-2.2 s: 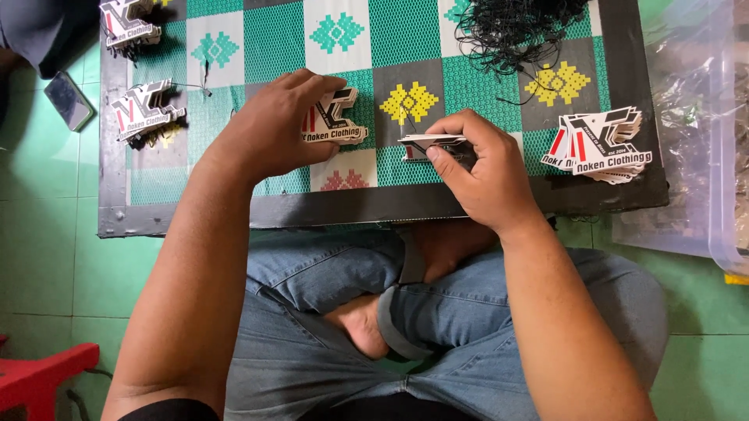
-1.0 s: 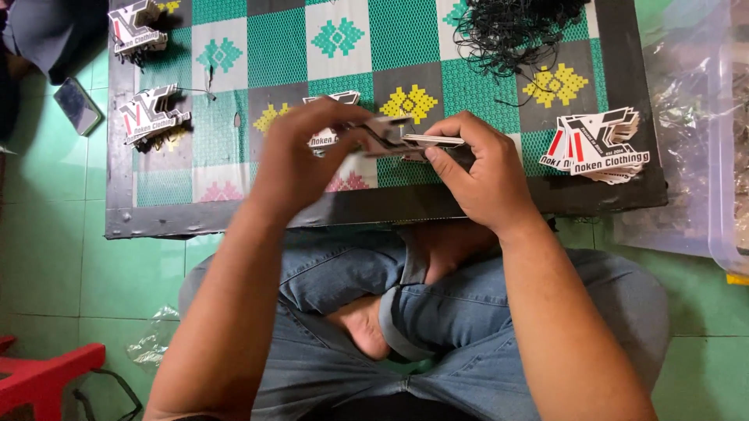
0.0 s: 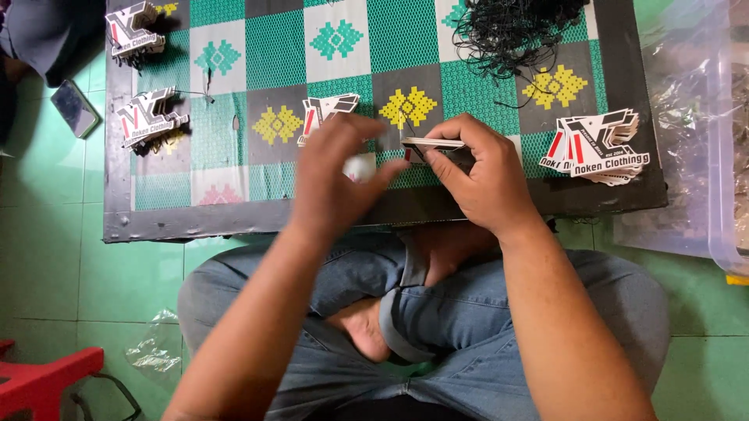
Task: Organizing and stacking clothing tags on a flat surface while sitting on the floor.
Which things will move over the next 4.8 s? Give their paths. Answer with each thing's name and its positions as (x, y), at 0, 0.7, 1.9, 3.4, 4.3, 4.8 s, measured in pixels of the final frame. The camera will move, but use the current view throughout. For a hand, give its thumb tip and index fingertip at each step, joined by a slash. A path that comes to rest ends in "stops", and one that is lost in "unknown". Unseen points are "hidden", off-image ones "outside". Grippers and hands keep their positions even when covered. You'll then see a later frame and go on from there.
left hand: (403, 160)/(387, 129) (399, 152)/(395, 149) (298, 94)/(307, 91) (349, 154)/(358, 123) (418, 169)/(406, 143) (394, 149)/(387, 142)

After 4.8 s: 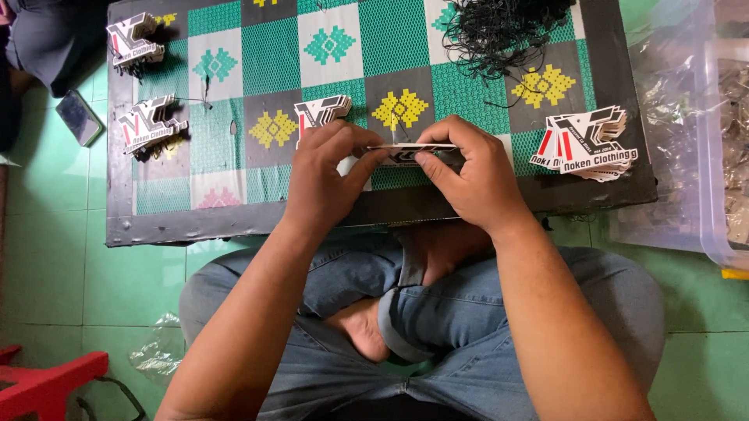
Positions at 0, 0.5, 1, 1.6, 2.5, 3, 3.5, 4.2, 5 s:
left hand: (387, 152)/(380, 144) (315, 114)/(319, 111) (305, 105)/(293, 87) (406, 157)/(395, 130) (383, 147)/(387, 136) (282, 88)/(271, 118) unknown

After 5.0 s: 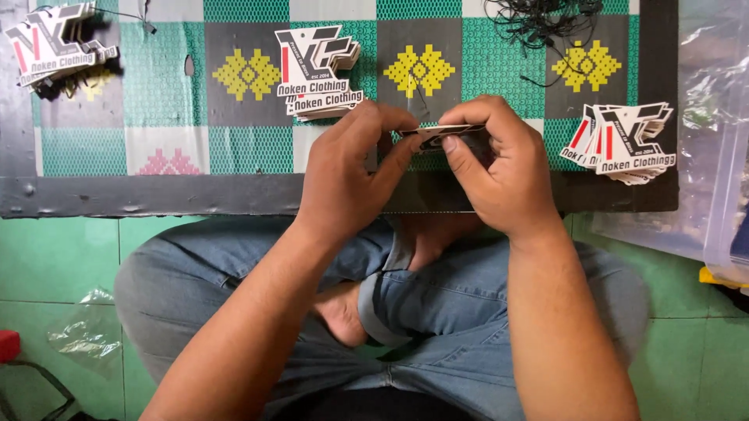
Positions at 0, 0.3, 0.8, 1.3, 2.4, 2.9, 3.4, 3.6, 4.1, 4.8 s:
thick stack of clothing tags: (320, 74) (320, 74) (320, 74) (320, 74) (320, 74) (320, 74) (327, 82) (331, 83) (331, 89) (325, 109)
left hand: (417, 139)/(409, 128) (406, 128)/(405, 120) (287, 27)/(278, 29) (426, 143)/(414, 105) (422, 146)/(422, 124) (277, 32)/(264, 60) (313, 120)/(303, 57) (322, 141)/(316, 52) (323, 126)/(319, 64) (318, 153)/(337, 74)
right hand: (448, 136)/(447, 123) (453, 127)/(455, 111) (450, 131)/(456, 106) (450, 129)/(459, 114) (445, 137)/(453, 114) (445, 135)/(456, 102) (444, 137)/(450, 107) (439, 138)/(446, 110) (350, 101)/(358, 39) (340, 107)/(364, 89)

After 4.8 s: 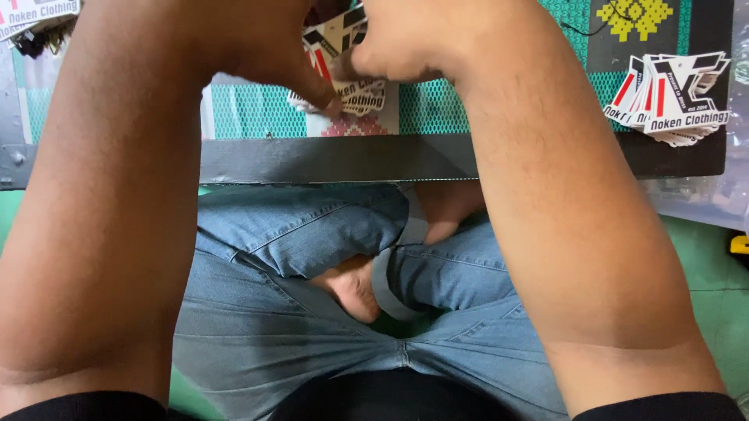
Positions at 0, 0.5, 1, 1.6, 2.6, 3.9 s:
thick stack of clothing tags: (342, 61) (349, 46) (370, 54) (380, 44) (382, 53) (427, 42)
left hand: (334, 112)/(353, 21) (337, 82)/(321, 4) (349, 90)/(322, 10) (357, 83)/(324, 10) (362, 80)/(345, 30) (413, 77)/(414, 26)
right hand: (357, 59)/(382, 39) (348, 76)/(368, 21) (366, 83)/(363, 20) (388, 63)/(366, 5) (397, 76)/(354, 24) (430, 72)/(425, 23)

